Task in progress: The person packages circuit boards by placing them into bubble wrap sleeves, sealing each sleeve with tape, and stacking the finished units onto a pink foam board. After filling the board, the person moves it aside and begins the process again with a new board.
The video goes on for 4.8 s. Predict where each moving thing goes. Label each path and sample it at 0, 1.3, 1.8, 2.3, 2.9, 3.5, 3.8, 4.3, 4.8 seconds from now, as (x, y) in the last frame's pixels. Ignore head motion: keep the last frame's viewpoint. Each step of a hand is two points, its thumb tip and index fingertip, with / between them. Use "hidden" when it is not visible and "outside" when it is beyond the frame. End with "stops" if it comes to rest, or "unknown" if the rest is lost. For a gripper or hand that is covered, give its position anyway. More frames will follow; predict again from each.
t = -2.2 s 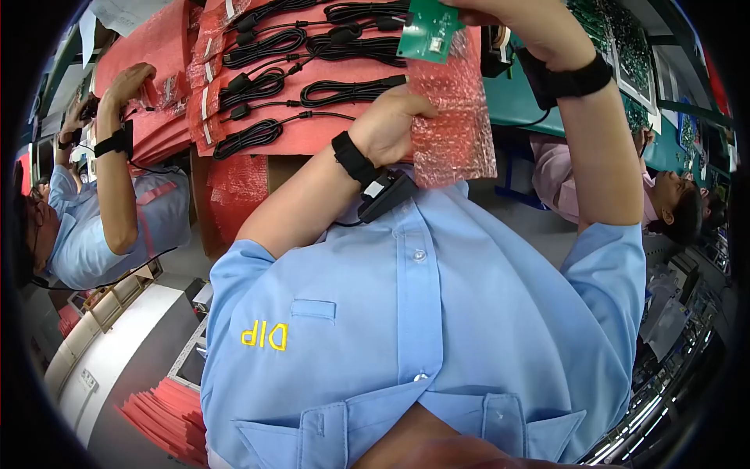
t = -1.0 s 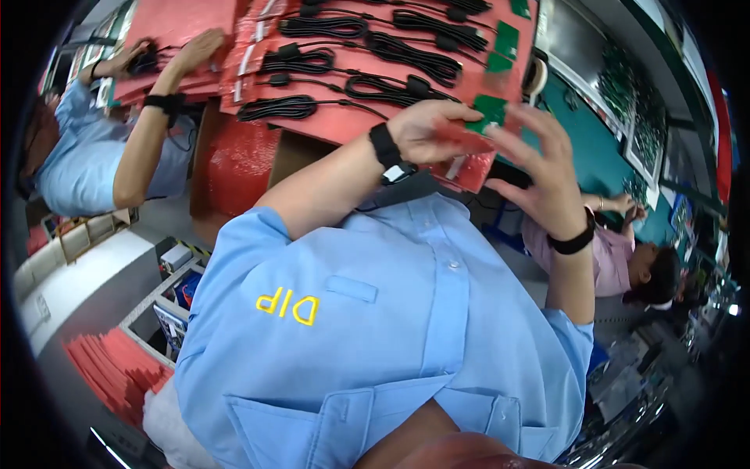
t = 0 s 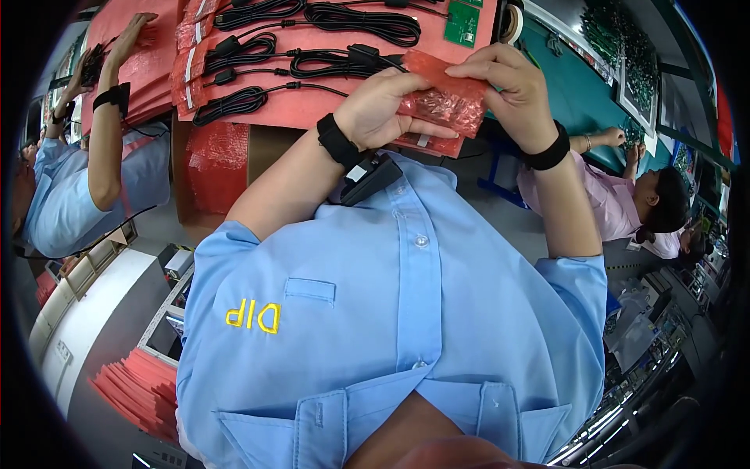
pink bubble wrap sleeve: (444, 94) (444, 76) (442, 68) (437, 79) (434, 81) (445, 90) stops
pink bubble wrap sleeve: hidden hidden hidden hidden hidden hidden (208, 154) (345, 64) (359, 57)
left hand: (431, 73)/(452, 76) (427, 69)/(436, 72) (433, 72)/(448, 69) (431, 72)/(444, 73) (387, 112)/(395, 80) (246, 141)/(244, 143) (224, 154)/(226, 157) (304, 170)/(310, 139) (346, 55)/(364, 38)
right hand: (474, 85)/(457, 70) (502, 81)/(501, 83) (445, 68)/(475, 45) (449, 90)/(454, 48) (475, 64)/(472, 63) (506, 74)/(508, 63) (479, 56)/(477, 47) (316, 127)/(323, 89) (471, 41)/(484, 15)

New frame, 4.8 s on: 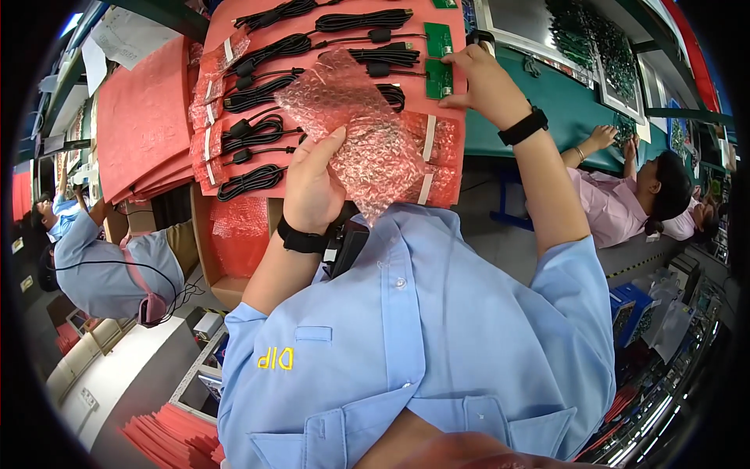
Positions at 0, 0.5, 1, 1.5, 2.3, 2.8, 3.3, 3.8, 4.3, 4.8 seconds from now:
green circuit board: (438, 77) (434, 75) (441, 103) (437, 87) hidden hidden hidden hidden hidden hidden
pink bubble wrap sleeve: (352, 131) (440, 133) (444, 114) (435, 89) (436, 110) (426, 113) (424, 111) (429, 96) stops
strip of white tape: hidden hidden hidden hidden hidden hidden (484, 101) (460, 106) (431, 92) (446, 93)
left hand: (340, 131)/(353, 114) (425, 119)/(441, 113) (429, 102)/(448, 102) (422, 96)/(441, 94) (417, 82)/(442, 90) (417, 97)/(430, 97) (413, 97)/(426, 96) (423, 94)/(433, 95) (419, 93)/(433, 96) (448, 117)/(438, 100)
right hand: (445, 92)/(451, 65) (450, 98)/(452, 55) (462, 121)/(453, 71) (450, 102)/(455, 89) (468, 109)/(447, 103) (488, 83)/(487, 91) (485, 109)/(482, 110) (463, 98)/(463, 66) (444, 105)/(448, 63) (453, 88)/(456, 86)

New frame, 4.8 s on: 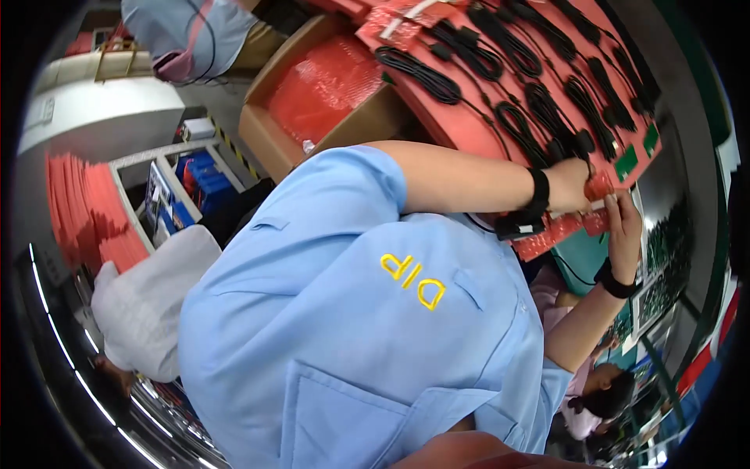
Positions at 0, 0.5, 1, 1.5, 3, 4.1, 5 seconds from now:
green circuit board: (626, 162) (626, 162) (626, 162) (626, 162) (610, 172) hidden hidden
pink bubble wrap sleeve: hidden hidden (314, 74) (508, 80) (617, 195) (626, 189) (626, 189)
left hand: (587, 211)/(589, 192) (320, 28)/(323, 26) (338, 87)/(336, 89) (416, 177)/(432, 161) (618, 168)/(619, 188) (614, 171)/(618, 178) (609, 156)/(613, 163)
right hand: (607, 200)/(606, 199) (614, 204)/(619, 195) (635, 207)/(647, 194) (510, 206)/(501, 145) (613, 199)/(634, 170) (617, 187)/(619, 178) (601, 203)/(593, 206)

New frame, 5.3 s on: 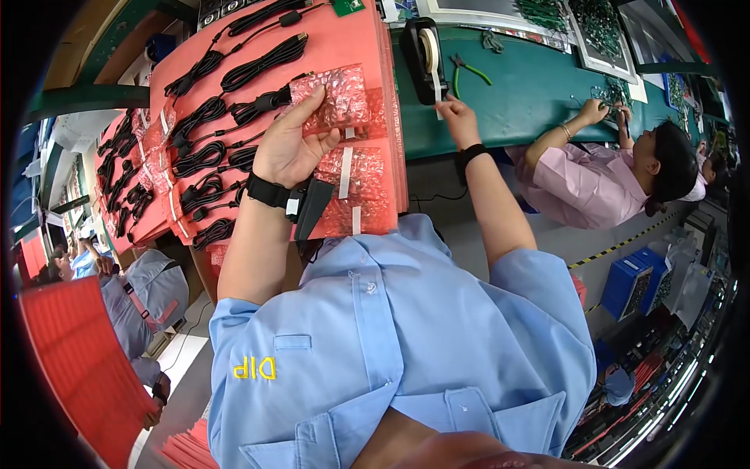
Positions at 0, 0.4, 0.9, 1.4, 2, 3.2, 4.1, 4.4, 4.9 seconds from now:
green circuit board: (347, 6) (347, 6) (347, 6) (347, 6) (347, 6) (347, 6) (357, 4) outside (348, 36)
pink bubble wrap sleeve: (330, 100) (337, 89) (339, 82) (343, 89) (386, 39) (352, 73) stops
pink bubble wrap sleeve: hidden hidden hidden hidden hidden (192, 269) (299, 108) (349, 89) (344, 55)
strip of white tape: (438, 100) (457, 72) (341, 73) (345, 85) (388, 41) (344, 71) stops
left hand: (314, 96)/(326, 89) (320, 87)/(330, 82) (317, 91)/(327, 82) (326, 90)/(338, 85) (206, 225)/(215, 188) (189, 292)/(190, 292) (276, 104)/(294, 89) (332, 78)/(351, 68) (317, 50)/(343, 38)
right hand: (440, 101)/(440, 102) (455, 81)/(450, 79) (350, 88)/(370, 45) (351, 100)/(330, 60) (379, 62)/(373, 33) (220, 269)/(221, 223) (357, 7)/outside outside (339, 14)/(342, 13)

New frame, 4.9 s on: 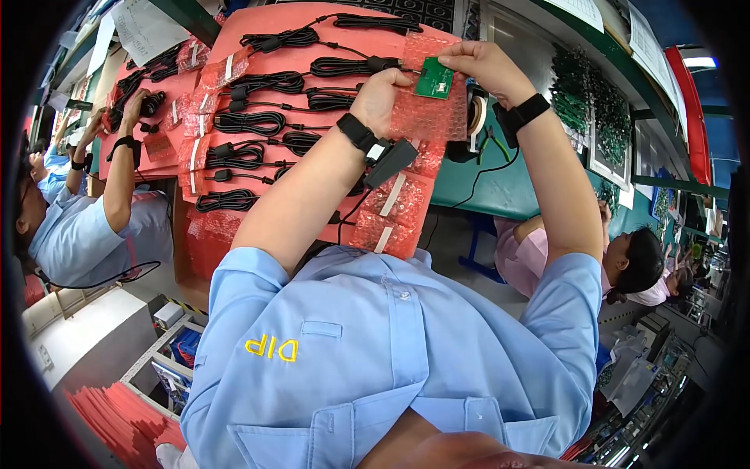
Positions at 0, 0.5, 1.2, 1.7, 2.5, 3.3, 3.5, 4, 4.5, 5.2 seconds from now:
pink bubble wrap sleeve: (429, 94) (431, 93) (430, 83) (428, 86) (418, 79) (424, 78) (424, 81) (427, 85) (434, 78) (438, 74)
strip of white tape: hidden hidden hidden hidden (470, 151) (427, 89) (428, 82) (429, 86) (436, 78) (439, 74)
left hand: (410, 78)/(435, 79) (424, 75)/(442, 82) (418, 75)/(435, 75) (421, 63)/(438, 72) (402, 75)/(413, 77) (416, 86)/(425, 83) (412, 86)/(419, 83) (418, 88)/(424, 85) (367, 73)/(365, 50) (203, 111)/(201, 113)
right hand: (441, 58)/(438, 57) (462, 100)/(454, 78) (440, 76)/(431, 57) (462, 92)/(447, 86) (471, 154)/(464, 154) (433, 88)/(461, 63) (430, 97)/(462, 62) (430, 107)/(428, 65) (439, 90)/(439, 53) (447, 122)/(437, 118)

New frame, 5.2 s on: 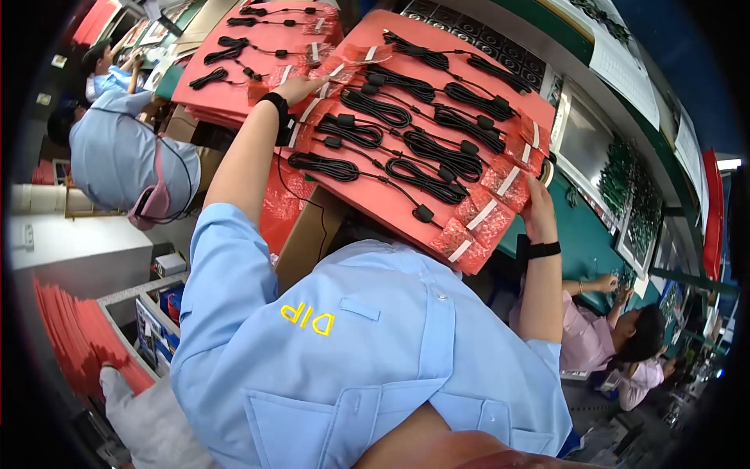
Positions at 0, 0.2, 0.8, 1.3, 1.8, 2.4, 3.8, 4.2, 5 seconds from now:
pink bubble wrap sleeve: (482, 215) (489, 218) (521, 210) (528, 176) (477, 181) (469, 163) hidden hidden (528, 210)
pink bubble wrap sleeve: (507, 182) (514, 187) (540, 171) (539, 136) (524, 163) (514, 156) hidden hidden hidden
pink bubble wrap sleeve: (525, 154) (532, 155) (549, 124) (542, 97) (543, 125) (529, 124) hidden hidden hidden
pink bubble wrap sleeve: (534, 135) (544, 139) (558, 110) (533, 78) (538, 97) (523, 96) hidden hidden hidden
pink bubble wrap sleeve: hidden hidden hidden hidden hidden hidden hidden (368, 253) (509, 301)
strip of white tape: (482, 215) (489, 218) (520, 210) (527, 176) (476, 181) (469, 164) hidden hidden (527, 210)
strip of white tape: (507, 181) (514, 187) (540, 169) (540, 137) (524, 164) (514, 156) hidden hidden hidden
strip of white tape: (526, 152) (533, 155) (550, 122) (544, 96) (544, 125) (532, 124) hidden hidden hidden
strip of white tape: (536, 135) (545, 139) (561, 109) (535, 78) (538, 98) (527, 97) hidden hidden hidden
pink foam board with coiled cables: (422, 129) (433, 127) (424, 136) (412, 121) (389, 111) (383, 102) (465, 206) stops
left hand: (324, 78)/(314, 80) (331, 79)/(321, 78) (314, 85)/(319, 75) (288, 92)/(286, 88) (258, 72)/(250, 69) (264, 67)/(249, 67) (415, 270)/(411, 269) (385, 227)/(385, 232) (506, 311)/(496, 286)
right hand: (531, 175)/(521, 170) (528, 175)/(524, 168) (555, 156)/(548, 146) (531, 119)/(520, 111) (503, 134)/(497, 116) (488, 120)/(483, 106) (584, 265)/(576, 253) (563, 285)/(561, 275) (511, 309)/(512, 289)

